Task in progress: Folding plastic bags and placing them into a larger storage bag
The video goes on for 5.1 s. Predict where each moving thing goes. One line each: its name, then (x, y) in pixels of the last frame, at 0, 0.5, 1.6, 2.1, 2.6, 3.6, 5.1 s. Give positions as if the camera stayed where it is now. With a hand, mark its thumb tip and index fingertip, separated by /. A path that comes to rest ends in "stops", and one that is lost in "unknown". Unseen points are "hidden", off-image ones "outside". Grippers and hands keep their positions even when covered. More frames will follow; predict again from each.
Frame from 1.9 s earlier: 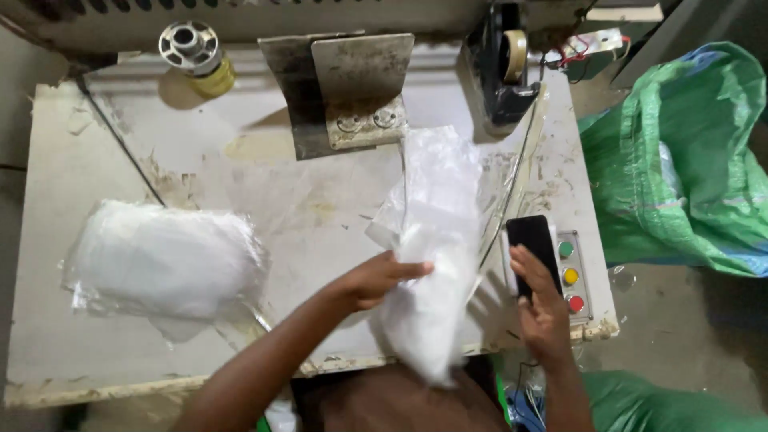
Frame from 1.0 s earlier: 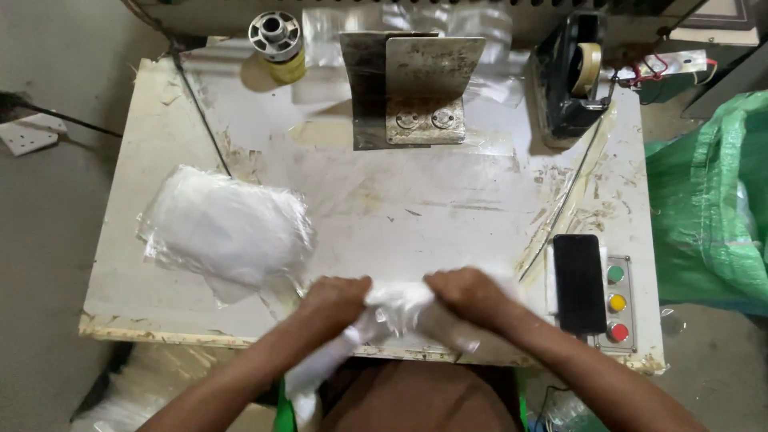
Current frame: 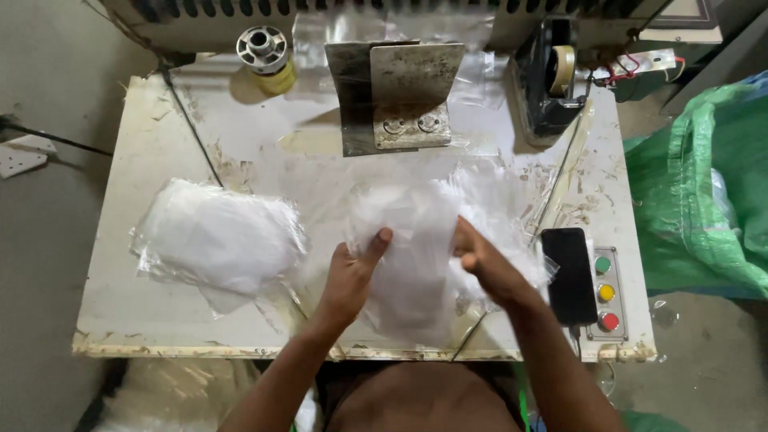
bundle of clear plastic bags: (406, 258) (420, 268) (399, 373) (394, 333) (406, 283) (383, 313) (409, 268)
left hand: (387, 233)/(394, 248) (400, 253)/(365, 232) (371, 375)/(390, 369) (384, 319)/(366, 329) (384, 282)/(374, 254) (364, 321)/(378, 294) (406, 288)/(385, 246)
right hand: (457, 259)/(437, 217) (434, 255)/(439, 250) (415, 381)/(388, 365) (414, 333)/(404, 316) (408, 306)/(414, 271) (393, 312)/(379, 298) (438, 251)/(435, 232)

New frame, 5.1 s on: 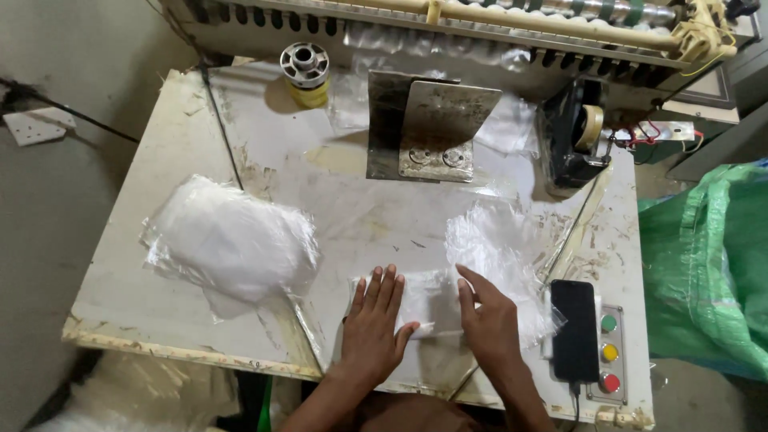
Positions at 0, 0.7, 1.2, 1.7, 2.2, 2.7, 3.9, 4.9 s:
bundle of clear plastic bags: (420, 300) (407, 302) (412, 357) (426, 365) (427, 330) (404, 291) (449, 332) (443, 321)
bundle of clear plastic bags: (498, 258) (498, 258) (498, 258) (498, 258) (498, 258) (498, 258) (489, 266) (466, 259)
left hand: (414, 319)/(399, 275) (390, 311)/(381, 276) (405, 323)/(400, 316) (416, 340)/(409, 338) (408, 308)/(412, 310) (393, 315)/(413, 301) (428, 321)/(420, 277) (439, 311)/(438, 291)
right hand: (453, 286)/(449, 266) (418, 310)/(425, 272) (414, 320)/(407, 306) (426, 334)/(426, 341) (462, 288)/(457, 264) (592, 132)/(576, 150) (470, 295)/(509, 265) (477, 310)/(473, 296)

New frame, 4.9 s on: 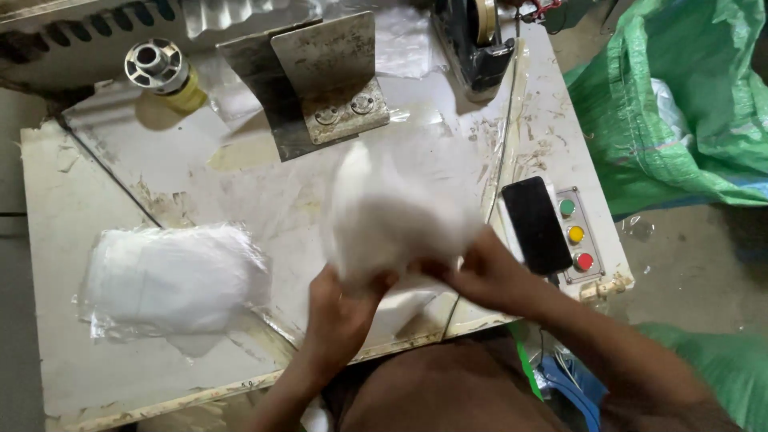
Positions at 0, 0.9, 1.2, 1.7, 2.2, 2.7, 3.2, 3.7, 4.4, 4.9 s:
bundle of clear plastic bags: (396, 214) (370, 368) (355, 340) (336, 304) (358, 346) (316, 329) (329, 315) (330, 238) (357, 274) (355, 276)
single clear plastic bag: hidden hidden hidden hidden (163, 294) (242, 325) (330, 296) (347, 237) (373, 271) (363, 274)
left hand: (380, 278)/(377, 257) (337, 391)/(347, 369) (356, 348)/(348, 343) (326, 311)/(312, 285) (236, 301)/(225, 304) (287, 316)/(295, 305) (325, 312)/(303, 279) (381, 297)/(384, 285) (383, 293)/(345, 254) (362, 285)/(337, 250)
right hand: (416, 263)/(408, 251) (401, 370)/(379, 367) (395, 317)/(380, 331) (371, 311)/(368, 290) (373, 325)/(363, 326) (338, 321)/(327, 295) (365, 302)/(351, 300) (379, 270)/(379, 265) (392, 244)/(385, 230) (364, 292)/(358, 246)

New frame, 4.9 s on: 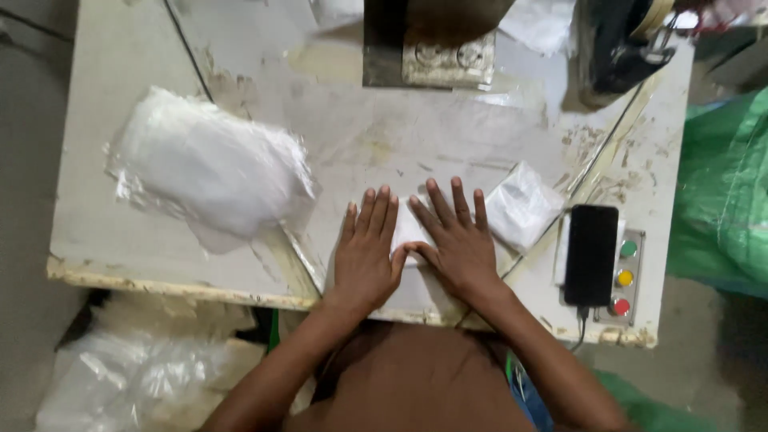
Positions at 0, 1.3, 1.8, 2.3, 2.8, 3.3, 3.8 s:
bundle of clear plastic bags: (410, 230) (424, 296) (423, 228) (419, 235) (449, 230) (469, 233) (543, 216)
single clear plastic bag: (410, 230) (424, 296) (423, 228) (419, 235) (449, 230) (469, 233) (543, 216)
left hand: (407, 241)/(395, 197) (423, 270)/(420, 251) (395, 228)/(414, 209) (410, 262)/(428, 247) (436, 258)/(459, 247) (482, 261)/(497, 256) (571, 190)/(538, 148)
right hand: (404, 248)/(412, 199) (433, 269)/(432, 271) (576, 124)/(587, 89) (670, 13)/(648, 26) (622, 91)/(612, 103) (491, 269)/(496, 266) (557, 240)/(554, 228)

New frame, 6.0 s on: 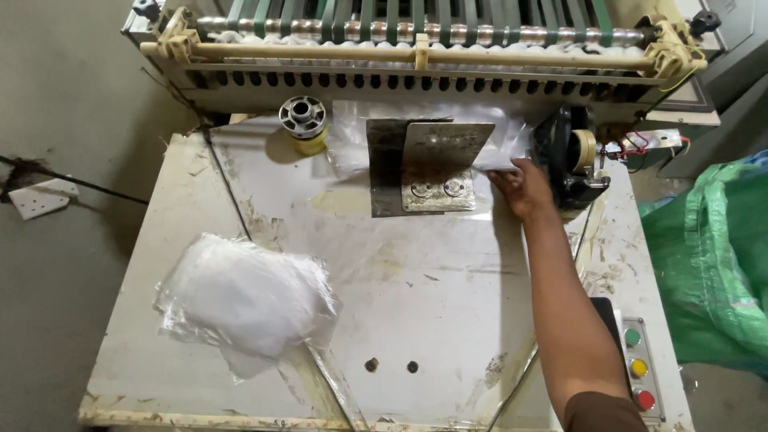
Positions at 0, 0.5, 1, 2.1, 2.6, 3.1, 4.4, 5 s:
bundle of clear plastic bags: (498, 144) (500, 143) (502, 141) (530, 172) (579, 309) (391, 383) (386, 357) (387, 337)
bundle of clear plastic bags: (354, 142) (349, 138) (347, 132) (478, 141) (516, 218) (493, 288) (471, 355) (483, 337)
right hand: (512, 157)/(506, 161) (527, 148)/(508, 154) (530, 145)/(505, 150) (531, 193)/(537, 185) (567, 343)/(564, 316) (472, 341)/(436, 289) (462, 335)/(456, 330) (472, 321)/(467, 318)

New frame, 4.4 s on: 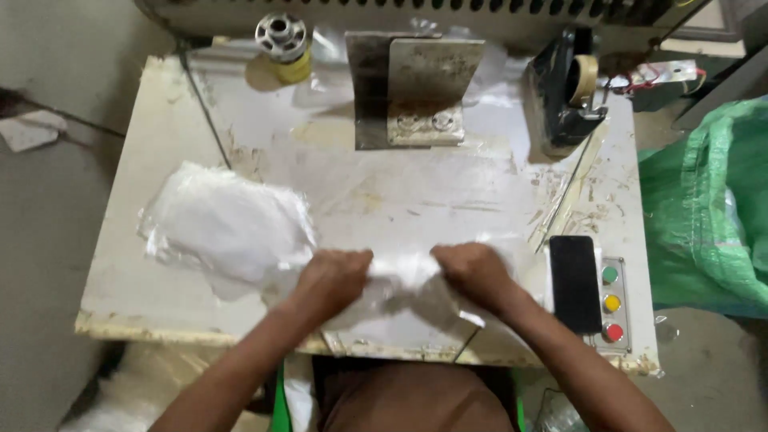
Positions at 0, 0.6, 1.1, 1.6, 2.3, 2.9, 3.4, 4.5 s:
bundle of clear plastic bags: (366, 286) (368, 267) (364, 263) (361, 254) (427, 241) (417, 356) (404, 331) (441, 267)
bundle of clear plastic bags: (450, 286) (462, 269) (472, 267) (485, 224) (486, 209) stops
left hand: (370, 282)/(365, 277) (356, 266)/(353, 266) (342, 269)/(336, 263) (350, 254)/(359, 269) (405, 280)/(401, 257) (384, 367)/(389, 377) (393, 328)/(385, 333) (284, 270)/(280, 274)
right hand: (441, 266)/(436, 262) (452, 253)/(447, 251) (465, 252)/(463, 248) (503, 193)/(530, 183) (444, 277)/(437, 257) (449, 349)/(434, 302) (442, 324)/(412, 317) (435, 279)/(431, 266)

